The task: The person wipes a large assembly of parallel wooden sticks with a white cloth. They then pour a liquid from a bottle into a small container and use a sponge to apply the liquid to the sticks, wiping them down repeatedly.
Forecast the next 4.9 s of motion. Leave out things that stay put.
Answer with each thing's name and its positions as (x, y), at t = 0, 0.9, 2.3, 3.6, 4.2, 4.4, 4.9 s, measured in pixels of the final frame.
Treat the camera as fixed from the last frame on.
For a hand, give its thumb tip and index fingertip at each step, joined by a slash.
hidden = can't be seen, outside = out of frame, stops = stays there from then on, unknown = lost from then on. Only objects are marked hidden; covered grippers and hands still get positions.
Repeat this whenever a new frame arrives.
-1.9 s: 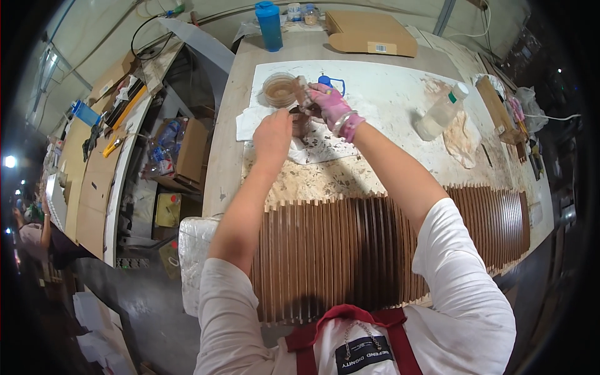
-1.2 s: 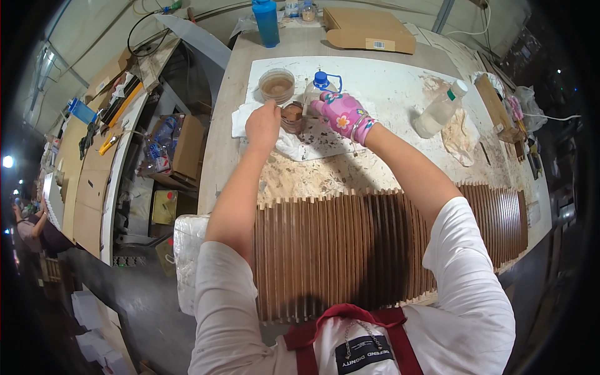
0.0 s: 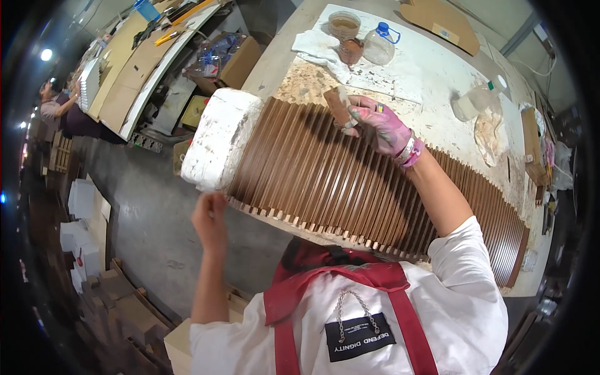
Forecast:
small stained sponge: (339, 106) (339, 130) (267, 161) (291, 102) (237, 198) (248, 166) (286, 158)
left hand: (220, 194)/(222, 195) (242, 205)/(239, 199) (242, 205)/(246, 203) (244, 204)/(249, 203) (243, 206)/(249, 203) stops
right hand: (356, 105)/(343, 100) (347, 131)/(344, 126) (281, 168)/(279, 162) (283, 121)/(286, 111) (248, 206)/(243, 186) (253, 188)/(252, 168) (287, 182)/(287, 165)

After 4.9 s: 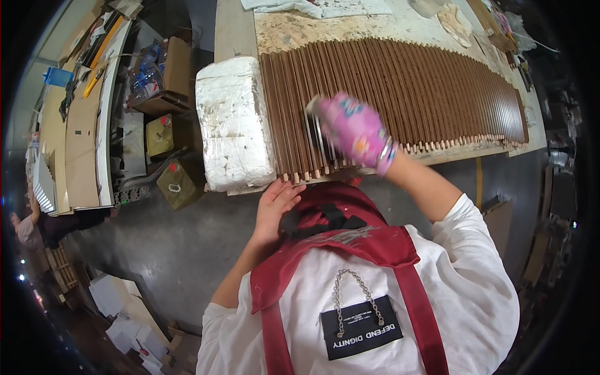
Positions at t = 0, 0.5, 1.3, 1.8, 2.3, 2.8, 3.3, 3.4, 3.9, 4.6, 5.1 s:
small stained sponge: (314, 106) (296, 163) (278, 124) (266, 42) (273, 90) (258, 51) (278, 24) (303, 29) (297, 144) (330, 102) (318, 82)
left hand: (290, 188)/(292, 176) (290, 187)/(293, 182) (283, 184)/(283, 181) (280, 188)/(281, 184) (276, 187)/(279, 184) (277, 188)/(281, 187) (277, 190)/(284, 188) (286, 191)/(293, 190) (315, 182)/(322, 178) (320, 183)/(326, 174) (314, 181)/(320, 172)
right hand: (328, 129)/(319, 111) (317, 163)/(309, 150) (298, 116)/(277, 112) (269, 40)/(273, 42) (291, 86)/(273, 84) (274, 44)/(255, 44) (282, 31)/(273, 23) (306, 33)/(297, 24) (316, 134)/(306, 125) (339, 126)/(330, 111) (332, 96)/(328, 89)

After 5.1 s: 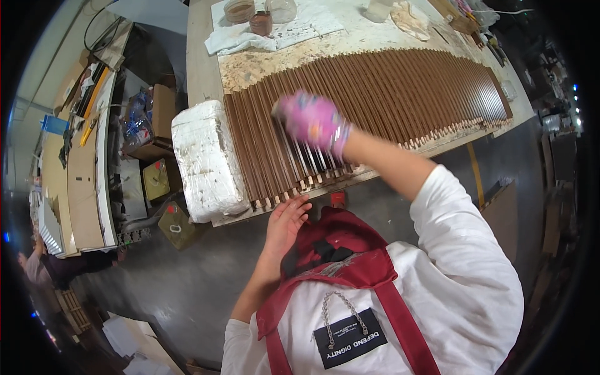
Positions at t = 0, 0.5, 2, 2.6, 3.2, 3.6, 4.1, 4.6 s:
small stained sponge: (279, 110) (254, 125) (350, 70) (320, 73) (340, 165) (316, 81) (317, 142) (333, 146)
left hand: (292, 203)/(298, 195) (290, 205)/(297, 196) (314, 200)/(323, 192) (337, 191)/(343, 182) (338, 189)/(345, 179) (339, 188)/(344, 180) stops
right hand: (293, 121)/(290, 115) (267, 121)/(265, 114) (353, 82)/(351, 73) (324, 85)/(322, 80) (355, 163)/(344, 146) (328, 93)/(324, 83) (331, 138)/(322, 133) (349, 139)/(338, 128)

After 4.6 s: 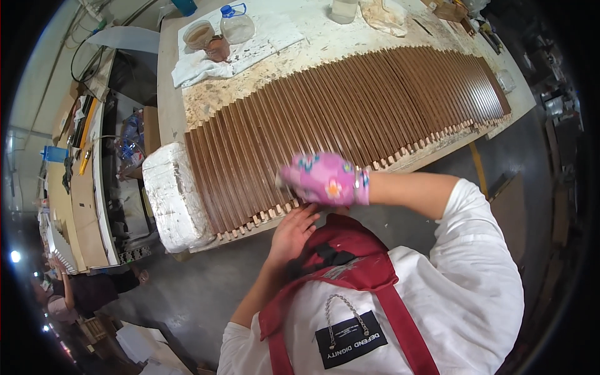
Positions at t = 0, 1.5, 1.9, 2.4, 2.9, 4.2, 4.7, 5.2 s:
small stained sponge: (283, 178) (321, 74) (303, 84) (322, 56) (347, 67) (352, 121) (367, 53) (346, 67)
left hand: (297, 215)/(305, 204) (326, 201)/(332, 190) (334, 195)/(343, 186) (336, 199)/(342, 189) (347, 192)/(353, 181) (367, 174)/(380, 173) (384, 174)/(392, 171) (381, 177)/(389, 171)
right hand: (300, 169)/(288, 159) (329, 91)/(326, 76) (313, 89)/(310, 81) (330, 74)/(325, 64) (351, 83)/(348, 74) (367, 139)/(358, 127) (369, 63)/(366, 59) (353, 81)/(349, 71)

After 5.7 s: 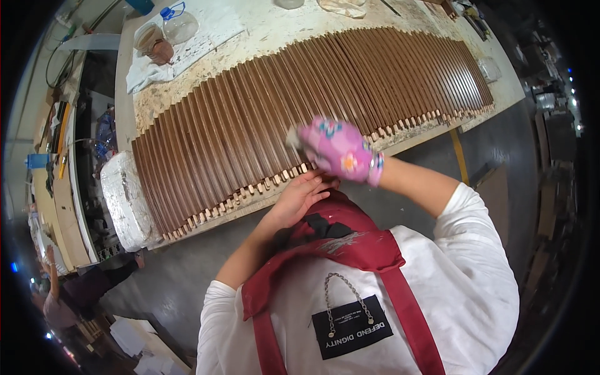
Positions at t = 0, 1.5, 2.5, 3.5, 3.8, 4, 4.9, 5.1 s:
small stained sponge: (294, 138) (303, 141) (293, 117) (348, 67) (322, 54) (317, 54) (354, 54) (359, 25)
left hand: (318, 179)/(329, 169) (345, 175)/(348, 160) (352, 176)/(354, 158) (366, 176)/(371, 160) (372, 166)/(374, 151) (371, 164)/(373, 152) (378, 170)/(380, 152) (385, 162)/(386, 146)
right hand: (315, 150)/(303, 134) (322, 148)/(314, 130) (305, 115)/(297, 105) (353, 77)/(353, 63) (334, 65)/(331, 57) (326, 59)/(322, 50) (359, 61)/(353, 46) (357, 32)/(357, 28)

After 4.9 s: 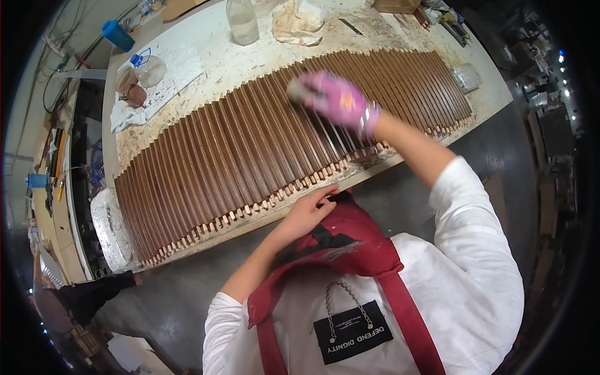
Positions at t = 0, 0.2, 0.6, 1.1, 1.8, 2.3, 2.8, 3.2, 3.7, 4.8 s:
small stained sponge: (297, 90) (313, 55) (307, 72) (307, 107) (323, 64) (327, 60) (340, 112) (356, 56) (349, 57) (342, 80)
left hand: (331, 205)/(335, 187) (339, 197)/(343, 180) (336, 193)/(341, 177) (350, 199)/(353, 188) (359, 189)/(362, 171) (370, 187)/(375, 174) (364, 182)/(367, 166) (376, 187)/(381, 170) (377, 180)/(378, 164) (394, 172)/(394, 152)
right hand: (299, 99)/(299, 81) (309, 63)/(311, 58) (314, 88)/(308, 75) (318, 120)/(311, 102) (330, 75)/(329, 64) (332, 71)/(329, 58) (351, 129)/(345, 112) (360, 65)/(362, 53) (349, 68)/(346, 56) (350, 77)/(348, 71)

